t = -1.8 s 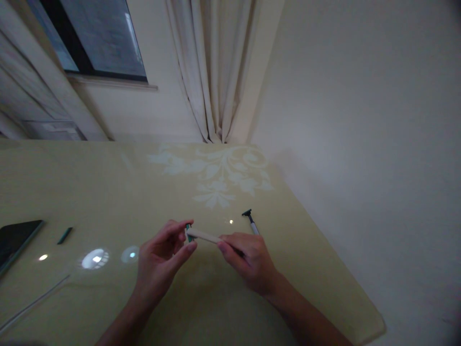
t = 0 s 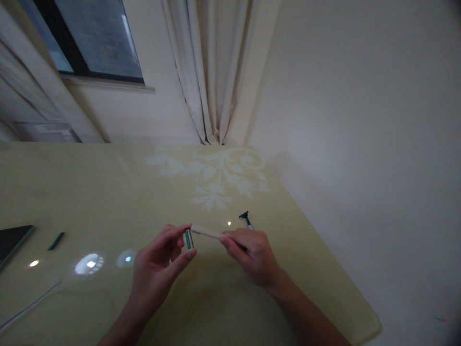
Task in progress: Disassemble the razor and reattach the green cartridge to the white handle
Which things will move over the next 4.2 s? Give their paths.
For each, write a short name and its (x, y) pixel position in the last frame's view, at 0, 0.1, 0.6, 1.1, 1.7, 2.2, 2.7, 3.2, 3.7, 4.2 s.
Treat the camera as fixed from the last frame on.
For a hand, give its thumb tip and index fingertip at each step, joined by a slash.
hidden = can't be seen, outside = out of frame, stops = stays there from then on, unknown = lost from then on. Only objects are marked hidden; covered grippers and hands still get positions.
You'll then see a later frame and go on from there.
beige toothbrush: (220, 236) (214, 244) (214, 244) (219, 237) (217, 241) (220, 236) (221, 234) (219, 237) stops

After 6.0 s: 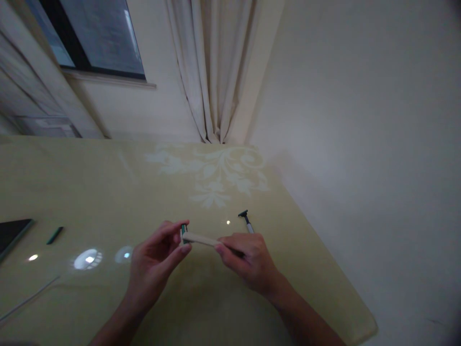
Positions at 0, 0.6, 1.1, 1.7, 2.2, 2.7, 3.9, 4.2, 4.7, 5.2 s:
beige toothbrush: (214, 243) (218, 236) (217, 236) (219, 234) (219, 236) (220, 234) (215, 240) (214, 241) (216, 239) (218, 239)

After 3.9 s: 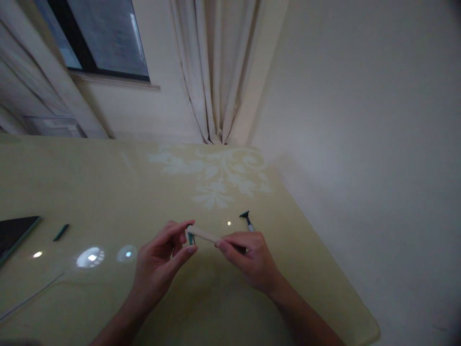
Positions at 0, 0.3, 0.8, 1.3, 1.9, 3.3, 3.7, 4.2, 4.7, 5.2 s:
right hand: (219, 240)/(218, 254) (220, 240)/(218, 252) (221, 239)/(221, 254) (221, 241)/(224, 256) (219, 245)/(219, 258) (220, 242)/(218, 252) (219, 243)/(218, 254) (222, 239)/(219, 249) (226, 237)/(220, 225) (227, 239)/(220, 226)

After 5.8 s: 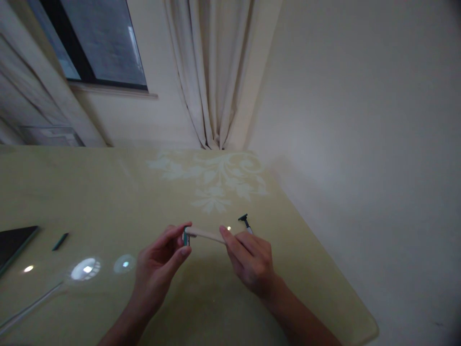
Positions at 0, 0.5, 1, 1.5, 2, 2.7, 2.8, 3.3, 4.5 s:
beige toothbrush: (217, 237) (220, 230) (218, 232) (210, 243) (219, 232) (212, 237) (215, 231) (214, 233) (218, 227)
right hand: (228, 240)/(219, 227) (229, 238)/(220, 225) (230, 237)/(220, 226) (227, 241)/(217, 228) (229, 239)/(220, 226) (231, 237)/(219, 223) (232, 236)/(220, 222) (232, 237)/(219, 222) (233, 236)/(221, 218)

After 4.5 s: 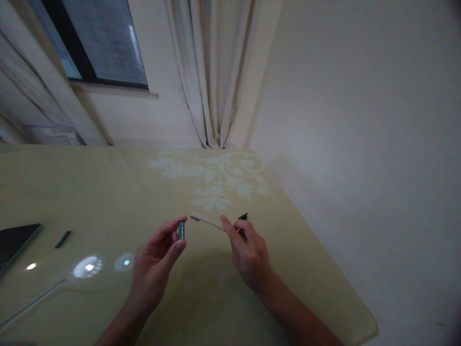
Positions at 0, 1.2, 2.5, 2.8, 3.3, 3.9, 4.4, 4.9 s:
beige toothbrush: (219, 226) (216, 230) (211, 235) (210, 234) (216, 228) (216, 233) (222, 231) (220, 239)
left hand: (187, 238)/(182, 221) (184, 239)/(177, 222) (187, 238)/(183, 220) (188, 238)/(184, 221) (188, 237)/(185, 220) (192, 238)/(190, 221) stops
right hand: (234, 236)/(221, 218) (233, 239)/(219, 222) (231, 237)/(217, 222) (230, 237)/(217, 222) (224, 238)/(215, 223) (221, 238)/(213, 236) (224, 238)/(216, 234) (225, 246)/(218, 241)

